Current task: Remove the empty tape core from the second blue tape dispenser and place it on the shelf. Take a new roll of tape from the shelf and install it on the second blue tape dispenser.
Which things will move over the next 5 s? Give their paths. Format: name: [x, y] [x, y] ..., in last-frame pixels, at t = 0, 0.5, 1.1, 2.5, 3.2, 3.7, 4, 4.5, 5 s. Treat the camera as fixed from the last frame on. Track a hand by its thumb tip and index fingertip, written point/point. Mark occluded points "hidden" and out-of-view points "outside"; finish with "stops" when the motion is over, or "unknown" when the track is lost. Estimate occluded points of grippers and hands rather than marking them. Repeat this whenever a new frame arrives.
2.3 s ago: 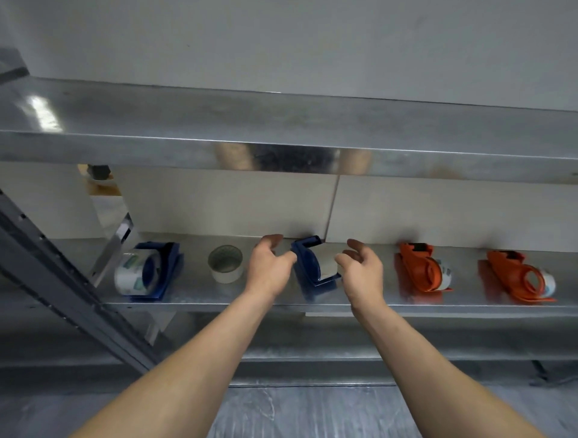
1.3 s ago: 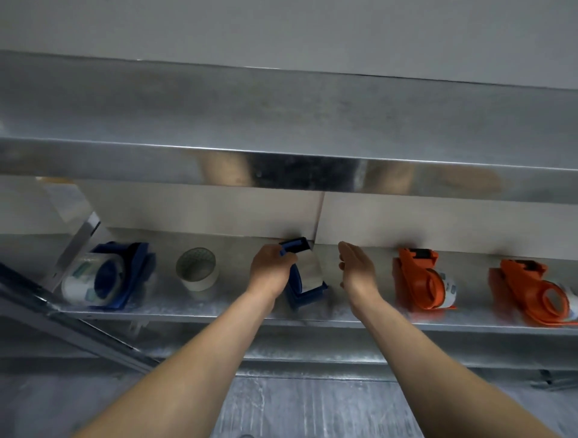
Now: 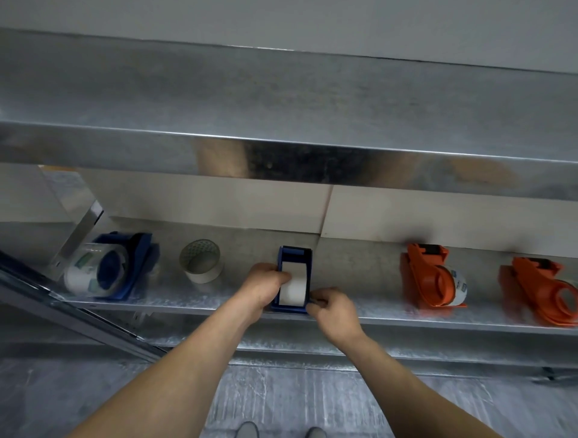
wide empty tape core: [293, 283] [298, 252] [300, 252] [352, 264] [349, 268] stops
left hand: [290, 276]/[291, 279] [298, 225]/[296, 236] [287, 225]/[291, 242] [284, 223]/[284, 239] [263, 205]/[268, 221] [277, 205]/[285, 222] [328, 223]/[338, 243] outside outside
right hand: [310, 307]/[307, 296] [304, 309]/[313, 292] [314, 259]/[310, 269] [344, 279]/[342, 269] [346, 231]/[343, 227] [380, 236]/[361, 227] [460, 271]/[425, 255] outside outside

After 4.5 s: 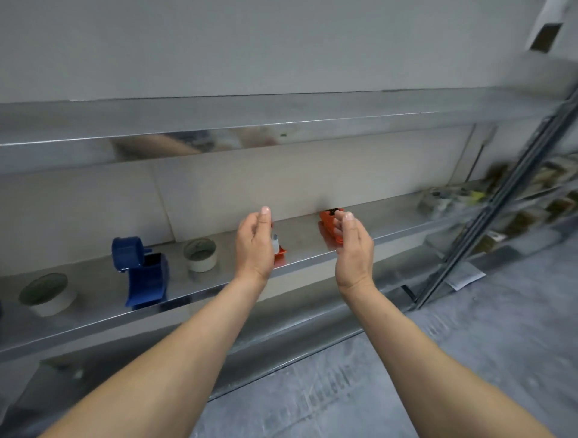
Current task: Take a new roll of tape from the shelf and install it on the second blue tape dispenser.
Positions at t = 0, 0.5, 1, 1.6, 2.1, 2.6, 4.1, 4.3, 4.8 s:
full roll of clear tape: [435, 202] [435, 202] [435, 202] [435, 202] [435, 202] [434, 198] [386, 192] [374, 203] [351, 238]
left hand: [264, 206]/[275, 228] [417, 212]/[383, 191] [457, 199]/[437, 164] [431, 156]/[436, 163] [441, 151]/[427, 157] [425, 157]/[418, 162] [393, 176]/[395, 184] [387, 196]/[388, 195] [377, 242]/[374, 234]
right hand: [345, 212]/[326, 216] [452, 218]/[465, 206] [467, 211]/[508, 168] [508, 161]/[479, 167] [491, 157]/[479, 165] [440, 201]/[433, 199] [397, 179]/[409, 181] [389, 199]/[396, 195] [371, 226]/[376, 233]

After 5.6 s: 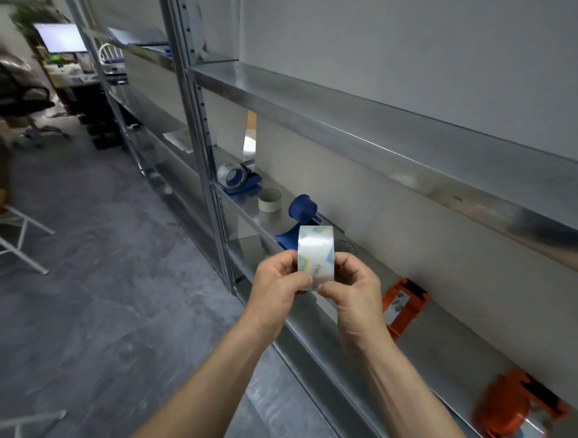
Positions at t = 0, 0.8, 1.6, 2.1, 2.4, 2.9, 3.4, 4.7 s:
blue tape dispenser: [301, 219] [301, 219] [299, 228] [301, 232] [301, 236] [289, 237] [295, 239] [306, 236]
full roll of clear tape: [316, 256] [278, 224] [314, 231] [304, 228] [305, 227] [305, 208] [304, 213] [299, 227]
left hand: [313, 282]/[324, 264] [258, 239]/[270, 224] [290, 196]/[296, 193] [289, 201]/[302, 199] [289, 203]/[304, 200] [294, 199]/[302, 200] [298, 203]/[304, 197] [296, 212]/[288, 220]
right hand: [318, 293]/[313, 262] [266, 227]/[267, 217] [316, 223]/[312, 221] [306, 221]/[301, 216] [305, 217]/[303, 212] [288, 190]/[303, 201] [307, 204]/[298, 193] [305, 215]/[295, 227]

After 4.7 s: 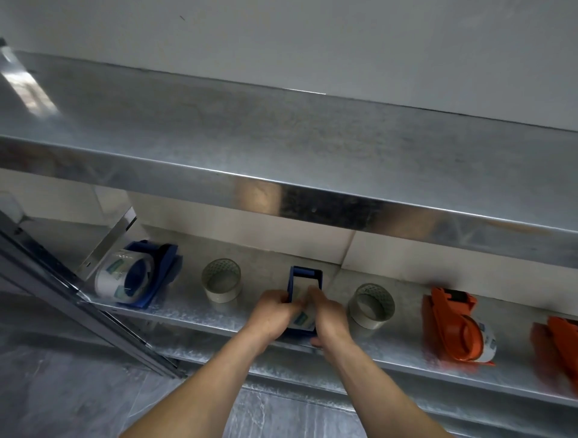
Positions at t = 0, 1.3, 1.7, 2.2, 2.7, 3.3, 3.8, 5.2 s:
full roll of clear tape: [304, 302] [275, 299] [287, 279] [292, 279] [292, 278] [295, 280] [294, 272] [294, 277]
left hand: [311, 297]/[299, 312] [272, 265]/[278, 272] [294, 255]/[284, 272] [287, 271]/[288, 272] [287, 266]/[289, 268] [296, 277]/[297, 275] [295, 265]/[297, 266] [290, 276]/[289, 269]
right hand: [310, 286]/[301, 306] [321, 324]/[302, 297] [298, 337]/[294, 297] [303, 336]/[302, 296] [302, 335]/[294, 303] [303, 338]/[294, 303] [308, 328]/[299, 305] [310, 327]/[300, 304]

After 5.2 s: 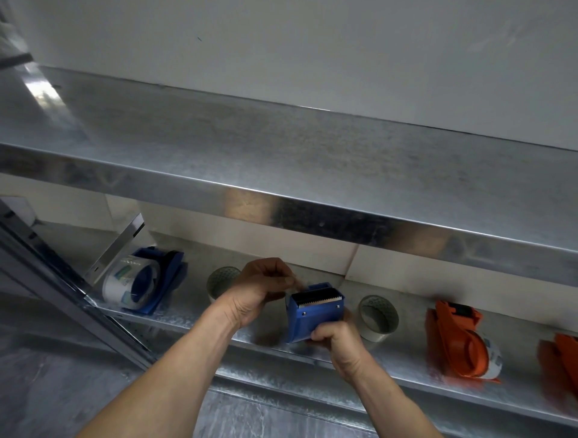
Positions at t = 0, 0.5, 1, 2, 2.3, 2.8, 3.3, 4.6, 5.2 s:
blue tape dispenser: [314, 312] [302, 316] [308, 320] [307, 320] [307, 317] [310, 316] [310, 296] [307, 317] [311, 321]
full roll of clear tape: [299, 288] [298, 285] [301, 287] [299, 288] [300, 287] hidden hidden [300, 324] [307, 329]
left hand: [295, 287]/[294, 280] [296, 271]/[298, 270] [298, 260]/[301, 259] [291, 254]/[294, 252] [300, 258]/[303, 256] [315, 284]/[320, 283] [305, 299]/[310, 295] [295, 331]/[296, 301] [297, 332]/[298, 300]
right hand: [314, 339]/[304, 315] [308, 344]/[298, 313] [310, 346]/[302, 322] [309, 349]/[298, 312] [307, 347]/[296, 309] [305, 323]/[302, 308] [315, 278]/[305, 288] [317, 308]/[312, 305] [330, 321]/[316, 313]

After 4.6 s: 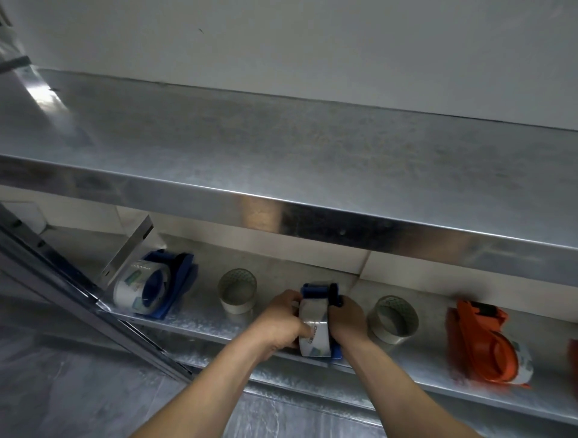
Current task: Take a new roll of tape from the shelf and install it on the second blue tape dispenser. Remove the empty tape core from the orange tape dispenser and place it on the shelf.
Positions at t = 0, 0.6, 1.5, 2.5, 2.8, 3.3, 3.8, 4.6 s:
orange tape dispenser: [489, 343] [489, 343] [489, 343] [489, 343] [489, 343] [489, 343] [492, 344] [470, 349]
narrow printed tape core: [520, 361] [520, 361] [520, 361] [520, 361] [520, 361] [520, 361] [519, 363] [499, 330]
left hand: [310, 336]/[310, 305] [312, 337]/[312, 303] [309, 330]/[314, 309] [441, 364]/[431, 347] [539, 405]/[518, 381] [555, 382]/[540, 364] [540, 371]/[525, 352] [528, 347]/[537, 351]
right hand: [332, 310]/[326, 307] [346, 324]/[331, 315] [347, 324]/[350, 305] [504, 414]/[504, 376] outside outside outside/[567, 372] [549, 407]/[510, 378]

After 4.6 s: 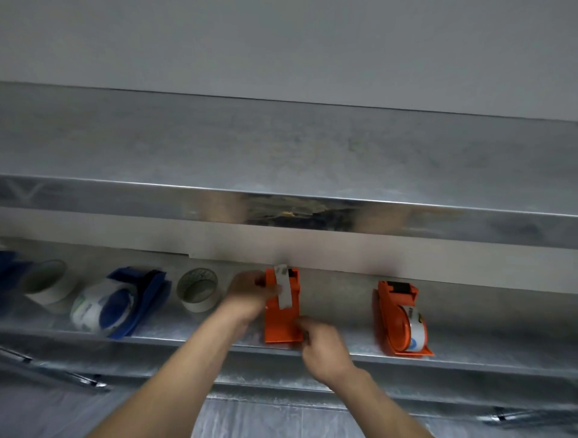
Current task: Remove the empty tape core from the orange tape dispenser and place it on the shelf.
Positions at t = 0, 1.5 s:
narrow printed tape core: [284, 286] [334, 308]
left hand: [280, 294]/[279, 296] [267, 261]/[268, 279]
right hand: [305, 344]/[288, 326] [328, 320]/[327, 323]

